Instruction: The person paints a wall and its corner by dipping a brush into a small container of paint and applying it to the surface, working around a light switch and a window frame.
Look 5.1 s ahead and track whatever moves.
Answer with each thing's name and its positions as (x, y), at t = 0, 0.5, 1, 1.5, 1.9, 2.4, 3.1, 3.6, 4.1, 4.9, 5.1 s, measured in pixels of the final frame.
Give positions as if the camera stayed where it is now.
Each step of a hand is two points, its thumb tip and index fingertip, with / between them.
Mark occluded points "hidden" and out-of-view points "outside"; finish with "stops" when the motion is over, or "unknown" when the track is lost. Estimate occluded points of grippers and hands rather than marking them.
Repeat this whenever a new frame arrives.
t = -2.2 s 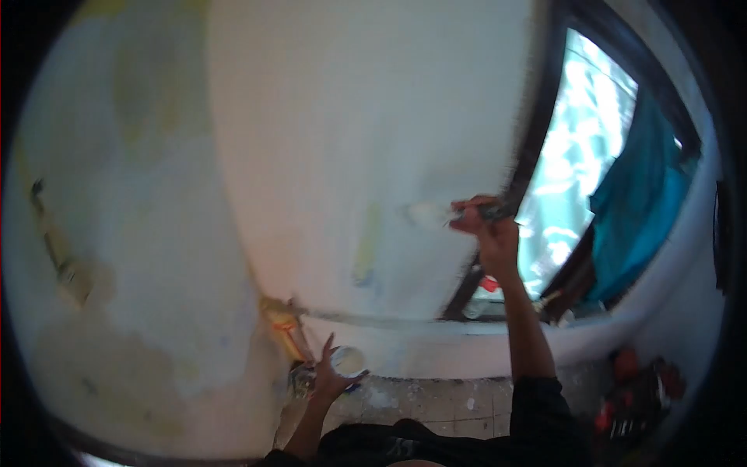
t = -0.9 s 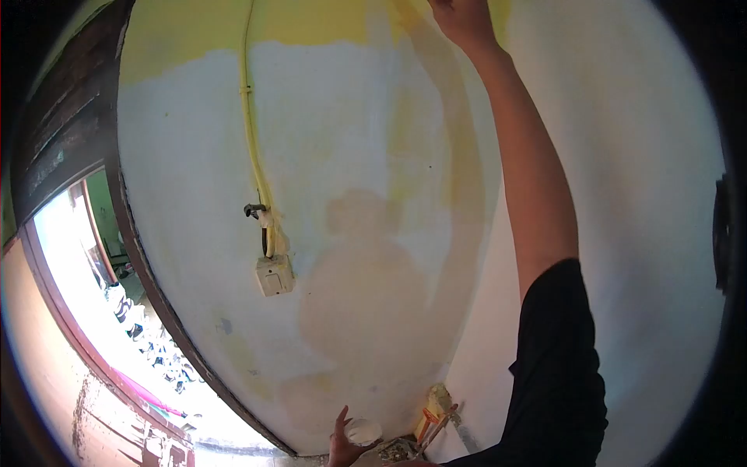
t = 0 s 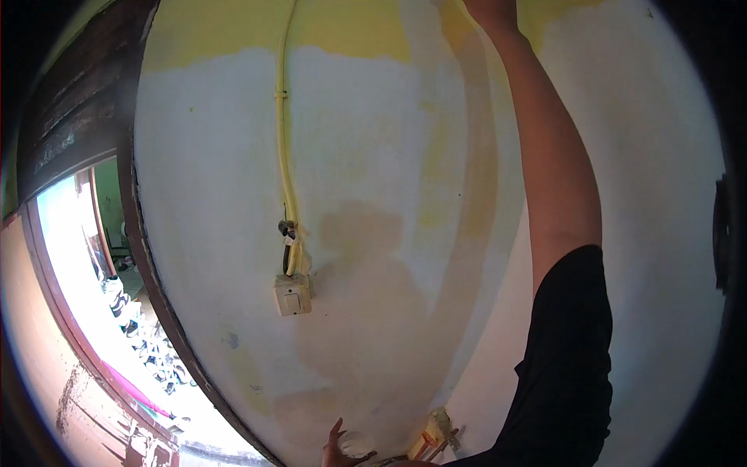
paintbrush with grey handle: (498, 118) (492, 126) (493, 115) (494, 104) outside (485, 38) outside (511, 110) (454, 355) outside outside
small white paint cup: (357, 445) (360, 441) (361, 432) (360, 437) (373, 435) (369, 449) (378, 445) (371, 446) (381, 453) outside outside
left hand: (361, 448)/(360, 437) (354, 438)/(354, 420) (360, 433)/(366, 431) (354, 435)/(364, 432) (365, 432)/(371, 419) (375, 449)/(360, 424) (392, 462)/(362, 424) (389, 454)/(358, 416) (393, 463)/(367, 425) outside outside
right hand: outside (513, 128)/(504, 115) outside (513, 106)/(505, 98) outside (496, 42)/(494, 36) outside (522, 125)/(518, 111) (462, 372)/(460, 367) outside outside

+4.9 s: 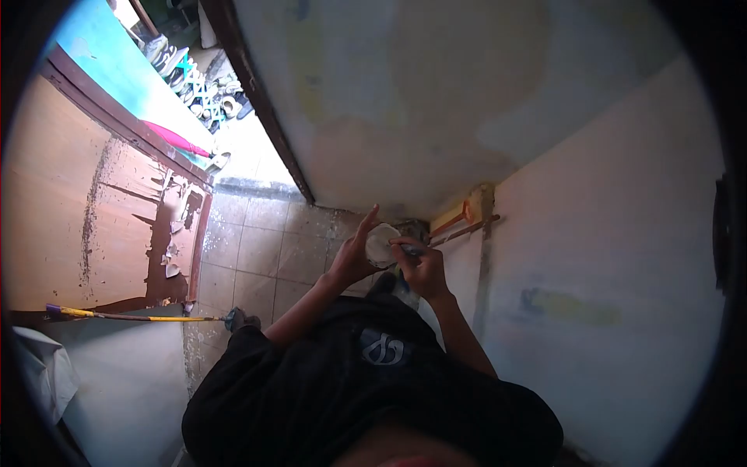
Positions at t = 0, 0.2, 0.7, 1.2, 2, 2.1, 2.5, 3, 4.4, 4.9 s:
paintbrush with grey handle: (404, 248) (361, 270) (331, 294) (378, 285) (400, 231) (396, 231) (376, 231) (386, 246) (398, 245) (411, 240)
small white paint cup: (382, 244) (348, 267) (316, 280) (362, 274) (396, 228) (394, 229) (373, 227) (382, 242) (395, 239) (410, 235)
orange-handled dustpan and wooden broom: (446, 228) (446, 228) (446, 228) (446, 228) (448, 222) (446, 226) (437, 257) (423, 321) stops
left hand: (391, 260)/(373, 201) (357, 280)/(343, 226) (328, 295)/(318, 242) (367, 292)/(373, 242) (401, 245)/(402, 202) (396, 246)/(399, 203) (370, 244)/(390, 208) (378, 259)/(402, 226) (390, 251)/(410, 228) (408, 245)/(424, 222)
right hand: (396, 244)/(395, 240) (350, 266)/(353, 259) (322, 290)/(328, 283) (374, 283)/(387, 272) (452, 208)/(457, 214) (452, 213)/(457, 218) (443, 259)/(445, 262) (436, 327)/(437, 329) (395, 254)/(406, 253) (407, 237)/(413, 237)

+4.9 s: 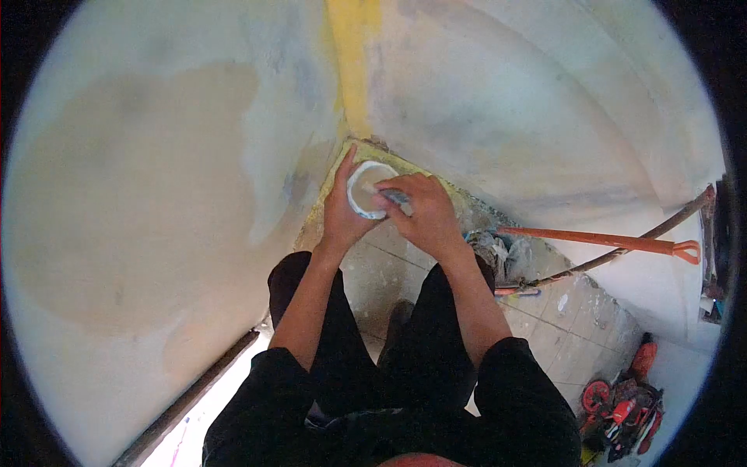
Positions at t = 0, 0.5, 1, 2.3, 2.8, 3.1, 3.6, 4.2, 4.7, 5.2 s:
paintbrush with grey handle: (389, 194) (390, 193) (407, 182) (342, 72) (350, 103) (347, 63) (358, 144) (348, 130) (358, 139) (355, 145)
small white paint cup: (372, 190) (369, 191) (369, 191) (379, 197) (382, 211) (386, 211) (393, 232) (397, 234) (388, 241) (387, 235)
left hand: (395, 204)/(351, 142) (390, 205)/(345, 142) (389, 206)/(345, 140) (391, 216)/(367, 152) (389, 232)/(386, 180) (392, 232)/(391, 181) (394, 251)/(404, 206) (394, 253)/(404, 208) (384, 260)/(395, 216) (384, 254)/(394, 212)
right hand: (378, 202)/(383, 186) (383, 188)/(389, 179) (415, 167)/(411, 167) (353, 102)/(327, 92) (360, 112)/(342, 104) (355, 90)/(330, 79) (364, 147)/(353, 139) (357, 150)/(338, 141) (365, 141)/(355, 135) (366, 156)/(350, 146)

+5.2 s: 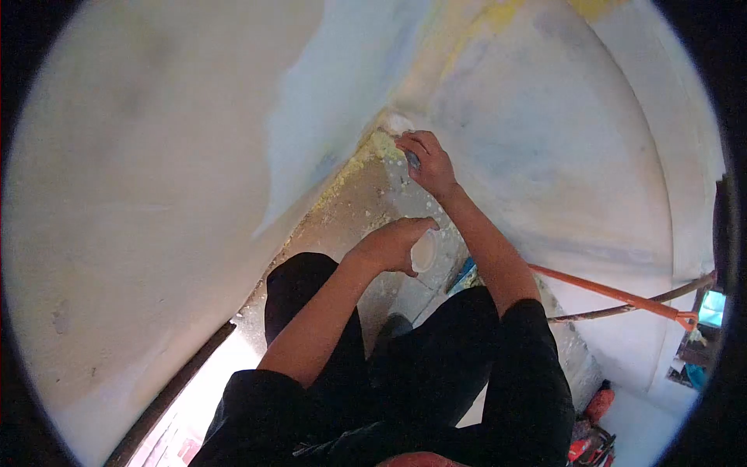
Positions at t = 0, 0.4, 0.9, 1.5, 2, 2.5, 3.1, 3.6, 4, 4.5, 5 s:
paintbrush with grey handle: (406, 140) (408, 123) (455, 103) (412, 142) (366, 177) (403, 140) (500, 57) (445, 100) (489, 73) (471, 72) (507, 160)
small white paint cup: (421, 250) (421, 252) (422, 248) (406, 249) (408, 245) (399, 236) (408, 229) (410, 230) (414, 234) (414, 233) (404, 187)
left hand: (413, 270)/(435, 226) (413, 272)/(435, 229) (414, 269)/(434, 223) (402, 274)/(421, 229) (406, 269)/(422, 224) (400, 260)/(411, 215) (404, 255)/(416, 206) (403, 256)/(418, 209) (407, 260)/(423, 210) (408, 258)/(423, 209) (418, 211)/(391, 138)
right hand: (413, 155)/(402, 139) (405, 117)/(407, 111) (479, 102)/(474, 102) (421, 139)/(422, 139) (372, 169)/(371, 165) (404, 134)/(404, 134) (519, 53)/(512, 53) (467, 106)/(464, 104) (509, 68)/(503, 69) (500, 84)/(494, 78) (534, 159)/(526, 150)

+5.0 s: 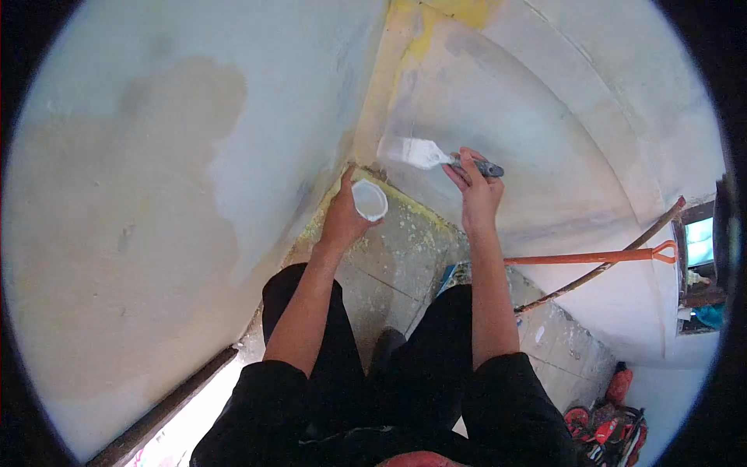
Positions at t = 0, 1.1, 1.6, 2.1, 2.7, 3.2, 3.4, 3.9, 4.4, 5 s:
paintbrush with grey handle: (446, 160) (412, 193) (427, 189) (451, 144) (374, 153) (447, 80) (403, 131) (388, 129) (423, 118) (435, 42)
small white paint cup: (369, 200) (384, 199) (380, 196) (374, 196) (386, 215) (381, 209) (380, 208) stops
left hand: (384, 218)/(353, 162) (399, 215)/(372, 154) (394, 209)/(367, 153) (386, 212)/(359, 157) (391, 233)/(382, 182) (389, 228)/(375, 173) (387, 226)/(371, 173) (383, 221)/(361, 170) (386, 223)/(367, 171) (387, 224)/(366, 172)
right hand: (467, 153)/(461, 148) (415, 181)/(413, 179) (432, 178)/(430, 177) (450, 149)/(451, 141) (380, 168)/(368, 150) (440, 100)/(428, 85) (403, 159)/(392, 139) (390, 140)/(378, 128) (428, 145)/(413, 125) (426, 73)/(412, 45)

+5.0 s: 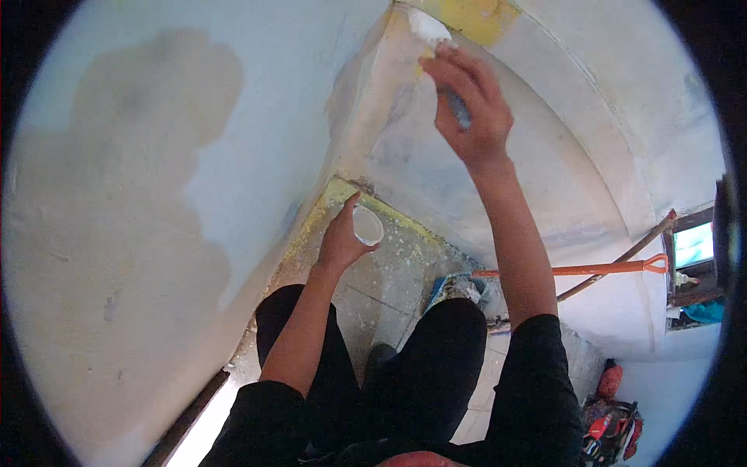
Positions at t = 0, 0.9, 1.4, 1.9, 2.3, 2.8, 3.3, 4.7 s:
paintbrush with grey handle: (444, 61) (432, 131) (443, 106) (359, 191) (367, 164) (359, 197) (363, 176) (451, 218)
small white paint cup: (366, 225) (368, 225) (367, 225) (344, 224) (345, 230) (352, 238) (357, 238) (371, 214)
left hand: (378, 245)/(357, 191) (378, 243)/(358, 190) (378, 244)/(358, 190) (360, 238)/(330, 189) (361, 246)/(333, 196) (368, 253)/(341, 202) (370, 255)/(348, 203) (387, 229)/(355, 170)
right hand: (430, 93)/(421, 63) (439, 157)/(423, 137) (433, 135)/(420, 116) (366, 195)/(355, 185) (367, 186)/(356, 170) (358, 207)/(349, 198) (368, 191)/(356, 177) (460, 206)/(459, 200)

